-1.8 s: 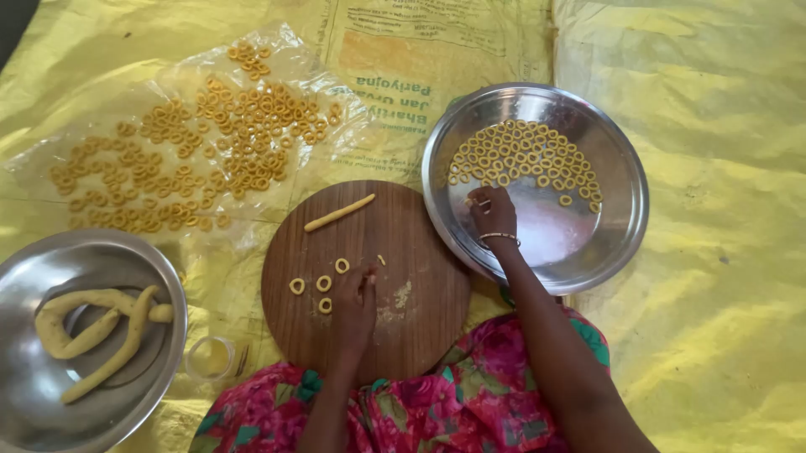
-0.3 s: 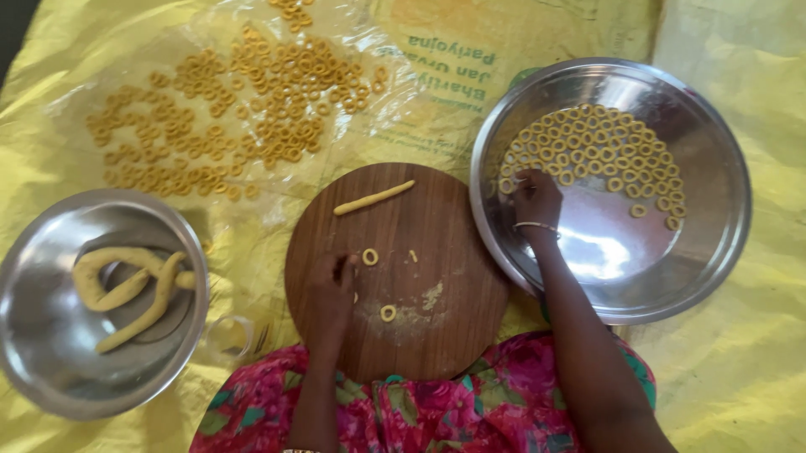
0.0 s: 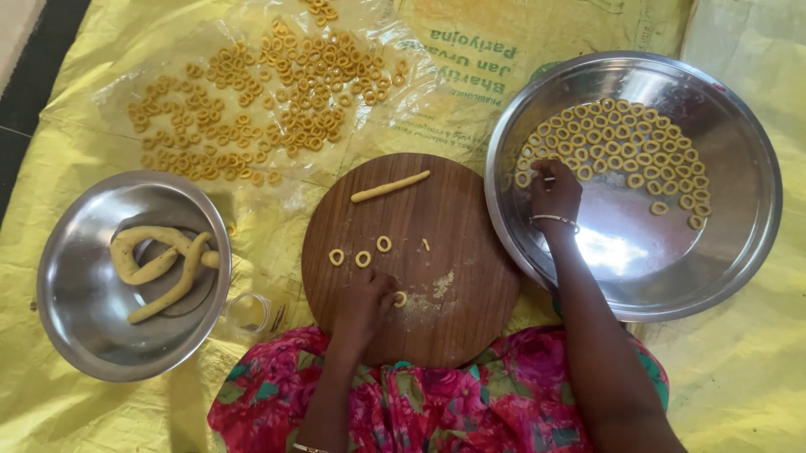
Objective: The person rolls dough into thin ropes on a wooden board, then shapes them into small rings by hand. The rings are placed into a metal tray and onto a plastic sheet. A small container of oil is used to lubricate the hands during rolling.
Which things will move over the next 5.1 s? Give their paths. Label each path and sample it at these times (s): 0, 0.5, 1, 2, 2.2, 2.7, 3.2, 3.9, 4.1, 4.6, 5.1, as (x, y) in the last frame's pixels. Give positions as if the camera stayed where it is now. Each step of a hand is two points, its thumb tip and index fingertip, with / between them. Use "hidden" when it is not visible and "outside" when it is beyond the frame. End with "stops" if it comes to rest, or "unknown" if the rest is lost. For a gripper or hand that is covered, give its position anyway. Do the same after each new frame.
small dough ring: (399, 298) (416, 260) (468, 205) (525, 193) (522, 195) (517, 195) (522, 181) stops
small dough ring: (384, 244) (384, 244) (384, 244) (384, 244) (384, 244) (384, 244) (379, 242) (482, 203) (494, 196) (524, 194) (517, 194)
left hand: (395, 297)/(391, 287) (409, 260)/(398, 259) (453, 202)/(449, 197) (435, 214)/(437, 210) (432, 219)/(435, 215) (420, 219)/(421, 212) (367, 239)/(366, 231) (462, 204)/(457, 198) (474, 198)/(469, 192) (465, 203)/(460, 195) (478, 223)/(477, 215)
right hand: (538, 176)/(535, 166) (502, 173)/(495, 168) (473, 200)/(464, 194) (521, 194)/(527, 190) (519, 195)/(526, 192) (526, 191)/(523, 187) (527, 185)/(525, 182) (489, 204)/(481, 194) (494, 194)/(489, 188) (529, 192)/(532, 189) (527, 202)/(529, 199)

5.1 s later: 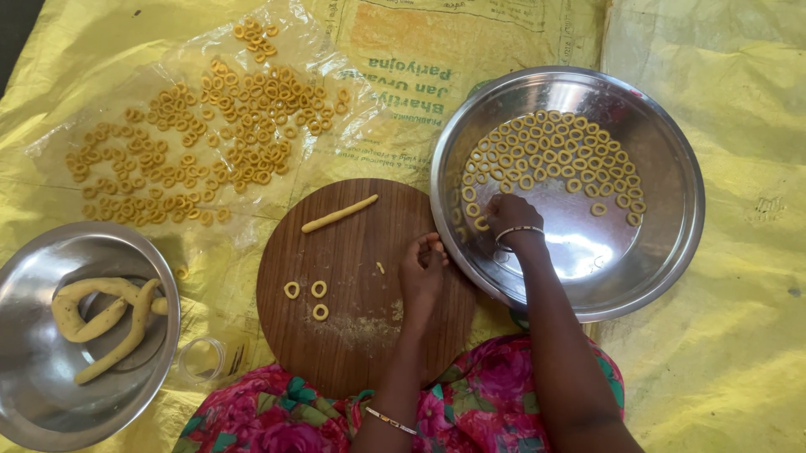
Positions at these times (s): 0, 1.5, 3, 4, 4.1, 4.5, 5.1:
small dough ring: (319, 288) (319, 288) (319, 288) (315, 289) (334, 271) (430, 217) (466, 218)
left hand: (439, 243)/(438, 235) (466, 260)/(434, 230) (472, 268)/(439, 226) (311, 290)/(304, 286) (330, 274)/(323, 271) (428, 216)/(419, 211) (427, 251)/(427, 241)
right hand: (487, 216)/(489, 212) (488, 214)/(488, 210) (500, 202)/(495, 198) (483, 191)/(478, 187) (455, 202)/(453, 198) (436, 223)/(430, 218) (473, 214)/(477, 208)

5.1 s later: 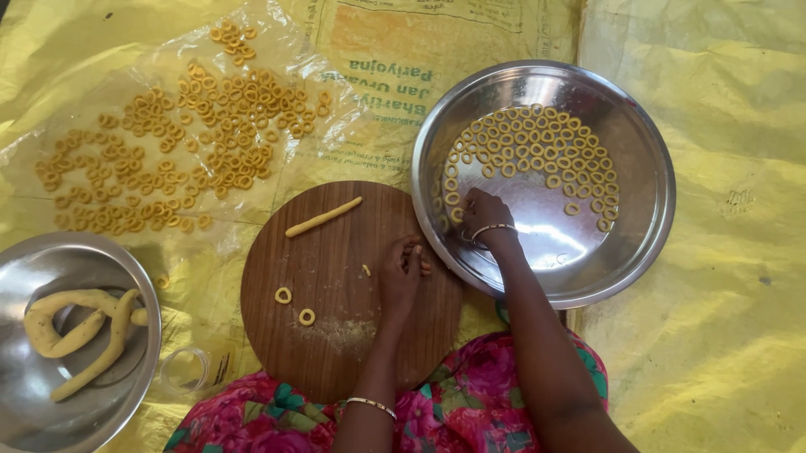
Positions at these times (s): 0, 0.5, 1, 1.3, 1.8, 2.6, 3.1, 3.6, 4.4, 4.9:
small dough ring: (283, 296) (283, 296) (283, 296) (292, 286) (422, 227) (472, 222) (469, 224) (468, 224) (467, 231) (460, 223)
small dough ring: (306, 317) (306, 317) (306, 317) (306, 317) (306, 317) (306, 317) (306, 317) (306, 317) (314, 303) (319, 294)
left hand: (419, 247)/(419, 237) (423, 245)/(425, 238) (284, 286)/(275, 281) (286, 287)/(280, 286) (412, 229)/(403, 221) (418, 247)/(414, 240) (416, 246)/(414, 240) (415, 245)/(414, 239) (350, 273)/(345, 270) (316, 294)/(311, 291)
right hand: (464, 211)/(468, 206) (472, 207)/(471, 203) (470, 202)/(471, 200) (469, 202)/(468, 198) (429, 222)/(420, 214) (479, 215)/(476, 214) (479, 214)/(474, 212) (476, 215)/(476, 210) (478, 214)/(477, 212) (460, 207)/(459, 204)

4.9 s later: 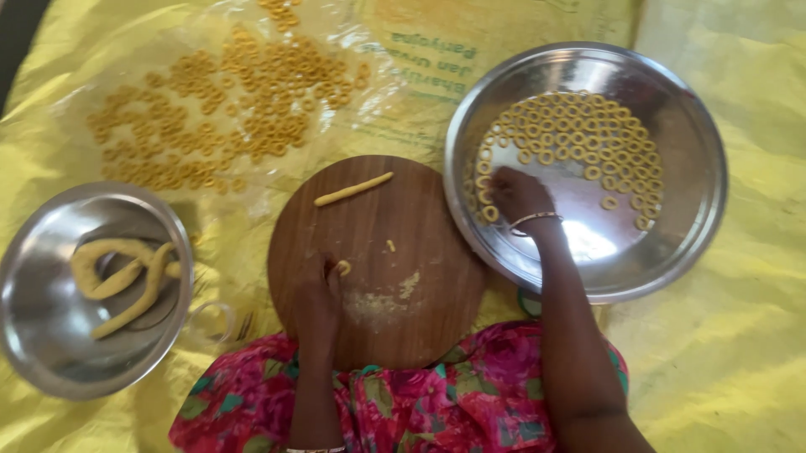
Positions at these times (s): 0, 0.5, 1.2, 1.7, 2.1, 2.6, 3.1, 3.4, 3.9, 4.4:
small dough ring: (343, 268) (458, 222) (496, 218) (499, 219) (500, 220) (503, 219) (501, 219) (514, 233) stops
wide round steel tray: (586, 172) (586, 172) (586, 172) (586, 172) (586, 172) (586, 172) (586, 172) (586, 172) (586, 172) (605, 170)
left hand: (338, 268)/(334, 264) (449, 220)/(443, 213) (440, 239)/(442, 238) (440, 239)/(440, 235) (400, 237)/(390, 228) (394, 239)/(389, 237) (395, 238)/(389, 238) (395, 238)/(390, 242) (404, 239)/(403, 233) (424, 233)/(416, 241)
right hand: (491, 191)/(491, 188) (462, 221)/(460, 212) (509, 208)/(504, 208) (512, 210)/(509, 209) (512, 210)/(508, 208) (515, 205)/(511, 207) (512, 212)/(508, 208) (510, 207)/(509, 200) (569, 235)/(576, 222) (659, 254)/(685, 255)

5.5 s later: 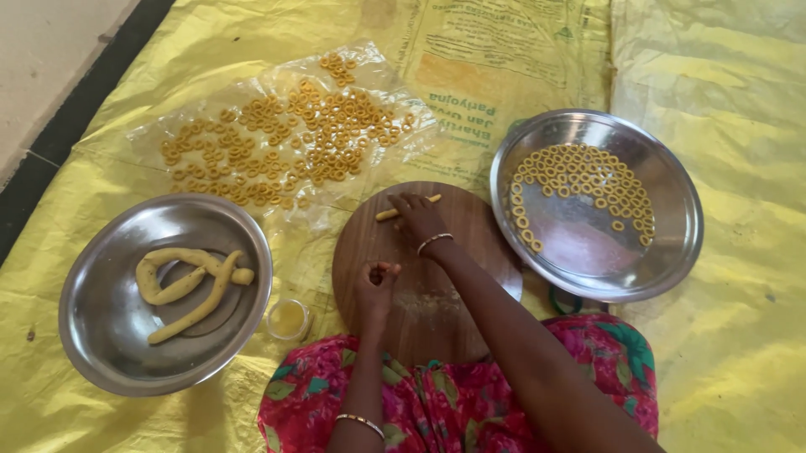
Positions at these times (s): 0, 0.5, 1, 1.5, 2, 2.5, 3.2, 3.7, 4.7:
thin dough rope: (408, 206) (431, 268) (453, 266) (430, 286) hidden hidden hidden (427, 283) hidden
left hand: (394, 265)/(388, 270) (402, 262)/(397, 260) (428, 278)/(429, 270) (390, 281)/(385, 263) (367, 298)/(356, 264) (385, 312)/(359, 264) (374, 303)/(359, 270) (378, 300)/(359, 274) (382, 291)/(363, 271)
right hand: (398, 226)/(392, 200) (439, 252)/(438, 247) (458, 258)/(464, 245) (438, 306)/(436, 275) (394, 227)/(396, 196) (425, 282)/(417, 271) (379, 216)/(384, 185) (441, 305)/(431, 272) (373, 234)/(370, 203)

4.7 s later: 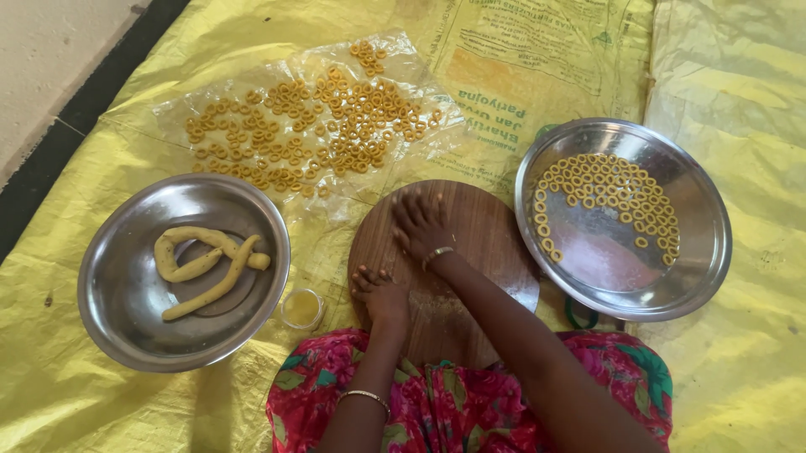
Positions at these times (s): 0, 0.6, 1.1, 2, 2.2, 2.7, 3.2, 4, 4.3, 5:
thin dough rope: hidden (447, 284) (435, 261) (442, 268) (457, 291) (473, 235) (455, 277) (457, 282) (448, 239) (441, 279)
left hand: (399, 290)/(381, 267) (398, 292)/(385, 268) (397, 288)/(382, 265) (395, 294)/(383, 267) (398, 290)/(383, 266) (398, 291)/(381, 267) (400, 286)/(383, 267) (396, 288)/(380, 266) (392, 290)/(380, 266) (399, 318)/(387, 285)
right hand: (396, 232)/(396, 201) (445, 309)/(451, 274) (431, 257)/(442, 222) (439, 275)/(441, 240) (468, 315)/(467, 282) (418, 212)/(426, 182) (422, 297)/(418, 265) (414, 315)/(407, 284) (387, 228)/(388, 198) (511, 293)/(501, 280)

